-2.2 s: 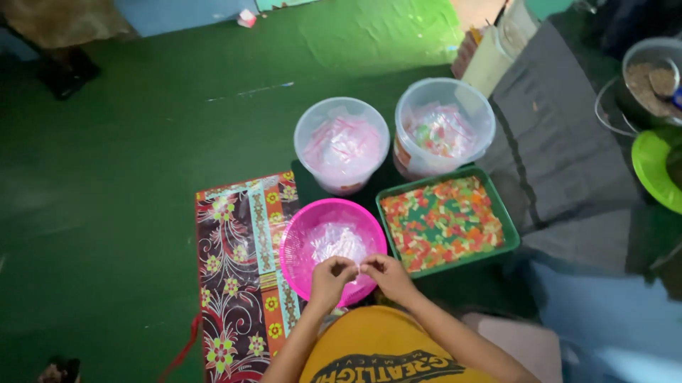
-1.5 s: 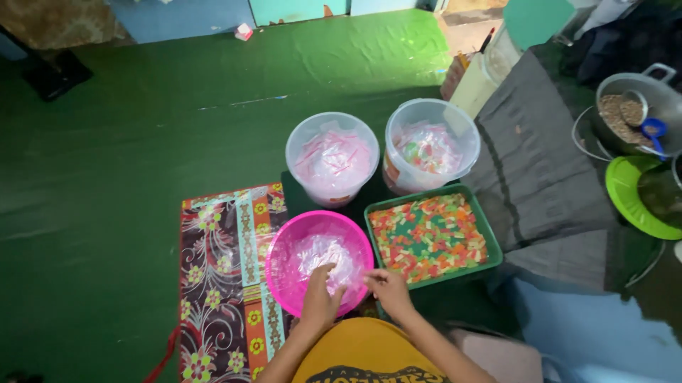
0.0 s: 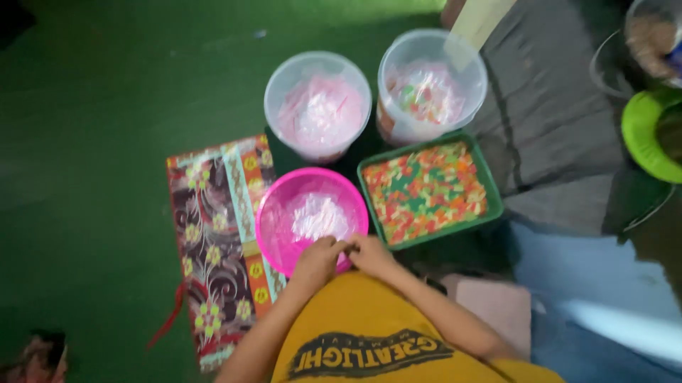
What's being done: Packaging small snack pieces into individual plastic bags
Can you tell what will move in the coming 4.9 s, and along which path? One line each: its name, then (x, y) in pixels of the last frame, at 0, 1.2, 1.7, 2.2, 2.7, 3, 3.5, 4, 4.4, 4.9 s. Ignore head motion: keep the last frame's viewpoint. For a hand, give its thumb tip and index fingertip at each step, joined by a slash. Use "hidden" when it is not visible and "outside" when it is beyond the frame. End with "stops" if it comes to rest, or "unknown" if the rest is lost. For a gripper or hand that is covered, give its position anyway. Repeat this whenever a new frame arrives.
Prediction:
small clear zip bag: (347, 251) (357, 248) (386, 220) (401, 221) (387, 221) (376, 221) (396, 224) (396, 229) (385, 232) (381, 228)
pinch of colorful snack pieces: hidden (398, 211) (413, 211) (405, 215) (401, 225) (400, 224) (396, 222) (397, 229) hidden hidden
left hand: (337, 252)/(345, 251) (351, 250)/(350, 250) (379, 224)/(380, 213) (397, 225)/(393, 214) (378, 220)/(376, 214) (371, 221)/(368, 216) (394, 228)/(388, 217) (398, 229)/(394, 220) (380, 234)/(379, 227) (376, 233)/(379, 232)
right hand: (350, 253)/(348, 251) (395, 217)/(398, 210) (413, 211)/(416, 206) (410, 219)/(405, 207) (399, 231)/(403, 219) (401, 226)/(401, 228) (402, 222)/(398, 215) (398, 230)/(404, 217) (390, 235)/(390, 230) (389, 237)/(387, 227)

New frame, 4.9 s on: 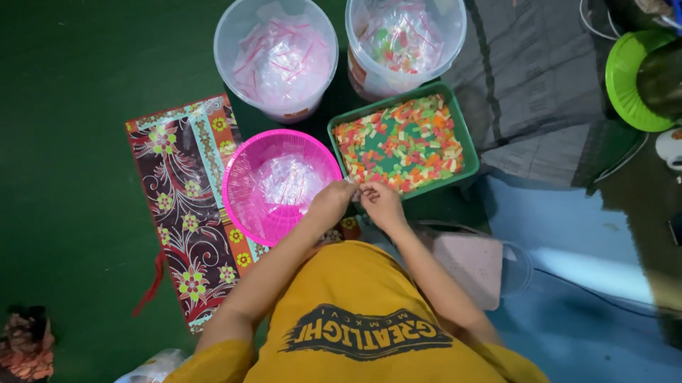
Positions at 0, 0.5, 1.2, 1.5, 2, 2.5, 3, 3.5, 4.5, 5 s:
small clear zip bag: (355, 189) (355, 196) (313, 229) (308, 230) (349, 142) hidden hidden hidden hidden hidden
small clear zip bag: hidden hidden hidden hidden hidden hidden hidden (294, 212) (300, 219) (304, 222)
left hand: (349, 195)/(353, 194) (351, 199)/(354, 197) (313, 227)/(312, 226) (310, 229)/(309, 226) (307, 217)/(297, 200) (281, 210)/(284, 206) (288, 206)/(292, 204) (287, 217)/(278, 221) (297, 215)/(294, 216) (302, 222)/(304, 217)
right hand: (363, 199)/(362, 189) (356, 200)/(360, 192) (318, 225)/(319, 225) (310, 229)/(310, 227) (360, 133)/(360, 136) (406, 127)/(401, 119) (360, 203)/(359, 200) (334, 211)/(334, 203) (309, 224)/(308, 210) (307, 216)/(306, 209)

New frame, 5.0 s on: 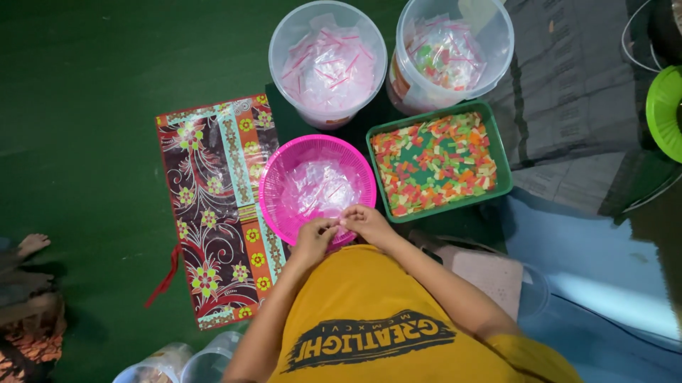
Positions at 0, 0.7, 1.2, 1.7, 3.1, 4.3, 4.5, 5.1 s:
small clear zip bag: (340, 227) (339, 232) (341, 231) (341, 222) (396, 180) (381, 198) (364, 210) (389, 162)
left hand: (339, 227)/(341, 222) (341, 231)/(338, 231) (346, 237)/(342, 233) (344, 243)/(344, 226) (392, 189)/(387, 176) (389, 205)/(384, 187) (365, 208)/(364, 205) (331, 227)/(325, 204)
right hand: (343, 222)/(342, 214) (336, 230)/(340, 221) (344, 227)/(341, 225) (349, 222)/(347, 220) (412, 178)/(413, 167) (384, 203)/(384, 192) (370, 209)/(368, 204) (403, 165)/(404, 162)

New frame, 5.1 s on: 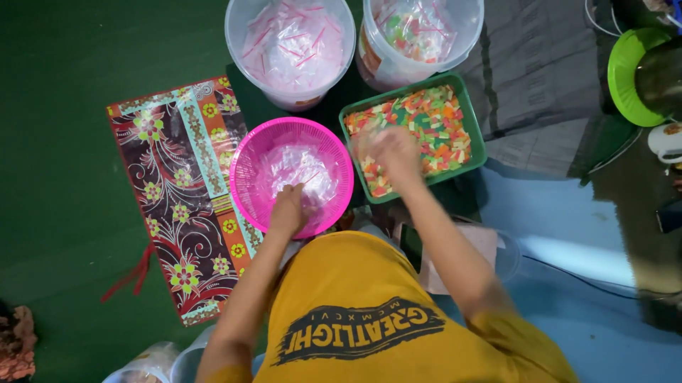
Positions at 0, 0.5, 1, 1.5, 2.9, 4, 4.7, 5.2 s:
small clear zip bag: hidden hidden (328, 201) (320, 205) (333, 206) (329, 205) (365, 169) (388, 166)
left hand: (311, 212)/(302, 189) (294, 196)/(298, 198) (324, 204)/(316, 198) (324, 207)/(312, 202) (331, 205)/(332, 203) (323, 206)/(323, 202) (355, 178)/(355, 176) (381, 174)/(378, 161)
right hand: (380, 142)/(380, 140) (372, 177)/(373, 170) (329, 208)/(336, 177) (328, 204)/(329, 184) (333, 202)/(336, 196) (367, 175)/(376, 156) (398, 157)/(397, 150) (397, 162)/(398, 152)

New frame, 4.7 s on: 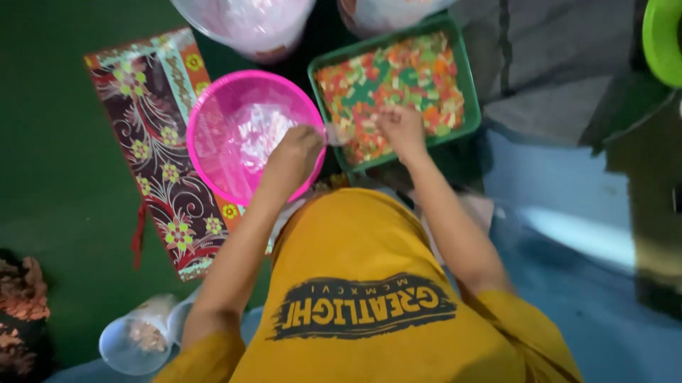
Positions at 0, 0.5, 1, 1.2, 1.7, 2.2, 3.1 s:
small clear zip bag: (334, 134) (354, 133) (350, 133) (350, 134) (354, 142) (327, 166) hidden
pinch of colorful snack pieces: (377, 118) (361, 124) (356, 126) (354, 129) (354, 144) hidden hidden
left hand: (322, 145)/(322, 142) (349, 141)/(344, 126) (348, 145)/(343, 127) (348, 145)/(345, 126) (350, 138)/(347, 125) (327, 166)/(328, 160) (283, 170)/(283, 159)
right hand: (377, 120)/(377, 111) (363, 128)/(365, 117) (357, 129)/(359, 122) (355, 133)/(359, 125) (357, 147)/(376, 104) (333, 164)/(332, 157) (384, 59)/(390, 59)

